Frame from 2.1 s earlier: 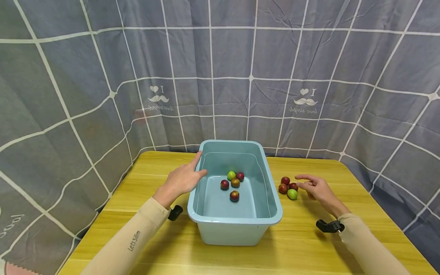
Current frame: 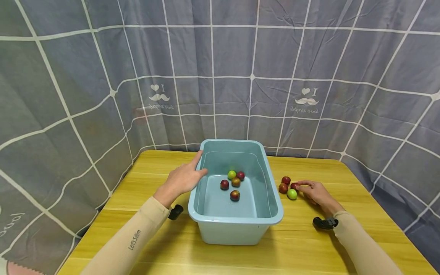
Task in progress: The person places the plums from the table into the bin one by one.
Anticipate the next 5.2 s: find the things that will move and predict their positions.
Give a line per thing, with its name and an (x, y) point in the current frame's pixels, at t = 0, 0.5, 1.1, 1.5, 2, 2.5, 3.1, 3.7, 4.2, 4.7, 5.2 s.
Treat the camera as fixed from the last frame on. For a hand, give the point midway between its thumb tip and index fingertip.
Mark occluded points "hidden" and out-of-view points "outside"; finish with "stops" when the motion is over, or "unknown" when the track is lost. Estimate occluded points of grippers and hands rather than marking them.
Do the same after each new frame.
red plum: (294, 186) (296, 185) (295, 176) (291, 166) (284, 156) (272, 148) (253, 146) (238, 154) (231, 160) (221, 191) (221, 191)
right hand: (294, 185) (296, 184) (295, 175) (291, 165) (284, 155) (271, 148) (252, 145) (236, 153) (228, 160) (224, 161) (243, 157)

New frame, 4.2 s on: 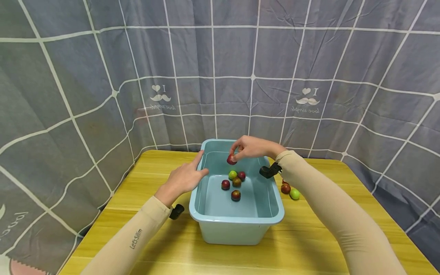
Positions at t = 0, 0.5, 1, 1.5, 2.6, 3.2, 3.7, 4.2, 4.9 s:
red plum: (232, 160) (222, 191) stops
right hand: (228, 160) (225, 161) (243, 157) (265, 158) (284, 173) (287, 179) (290, 183) (291, 188) (291, 191)

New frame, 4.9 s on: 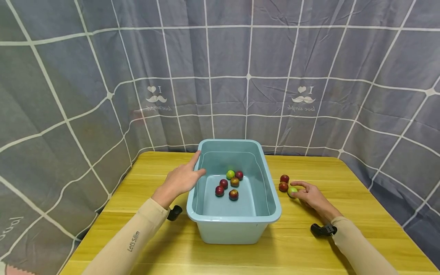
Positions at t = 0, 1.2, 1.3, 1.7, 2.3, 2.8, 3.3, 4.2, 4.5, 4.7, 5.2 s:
green plum: (293, 192) (293, 192) (293, 192) (295, 189) (290, 173) (279, 161) (267, 150) (245, 145) (238, 145) (232, 146) (225, 149)
right hand: (289, 189) (290, 191) (290, 191) (292, 188) (288, 172) (276, 161) (264, 150) (239, 146) (233, 147) (227, 149) (220, 151)

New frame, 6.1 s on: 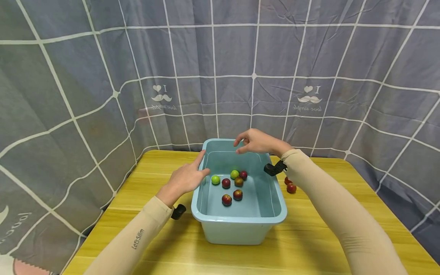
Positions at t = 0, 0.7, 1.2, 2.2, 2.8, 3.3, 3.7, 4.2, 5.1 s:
red plum: (291, 188) (291, 188) (291, 188) (291, 188) (291, 188) (291, 189) (291, 189) (291, 189) (286, 171)
right hand: (233, 150) (261, 154) (277, 159) (292, 178) (291, 185) (290, 187) (289, 188) (289, 188) (284, 171)

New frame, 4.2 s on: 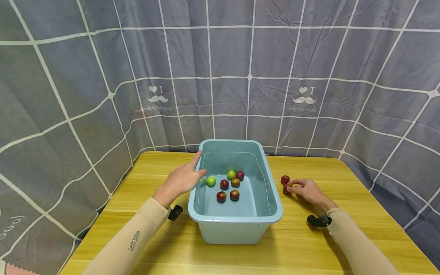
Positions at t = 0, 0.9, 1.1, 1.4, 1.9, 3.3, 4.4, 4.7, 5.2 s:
red plum: (287, 189) (282, 170) (281, 166) (278, 161) (271, 152) (240, 145) (219, 175) stops
right hand: (286, 187) (280, 170) (278, 166) (276, 160) (269, 151) (236, 145) (224, 150) (231, 151) (248, 150)

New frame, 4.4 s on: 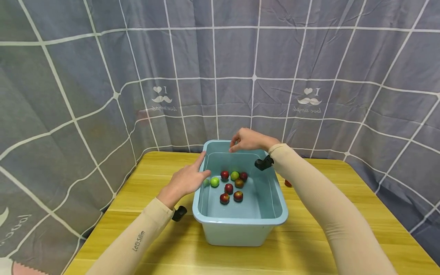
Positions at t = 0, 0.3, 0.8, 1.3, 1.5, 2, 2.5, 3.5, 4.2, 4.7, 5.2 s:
right hand: (227, 151) (234, 152) (252, 152) (266, 154) (271, 155) (282, 159) (287, 165) (290, 173) (289, 177) stops

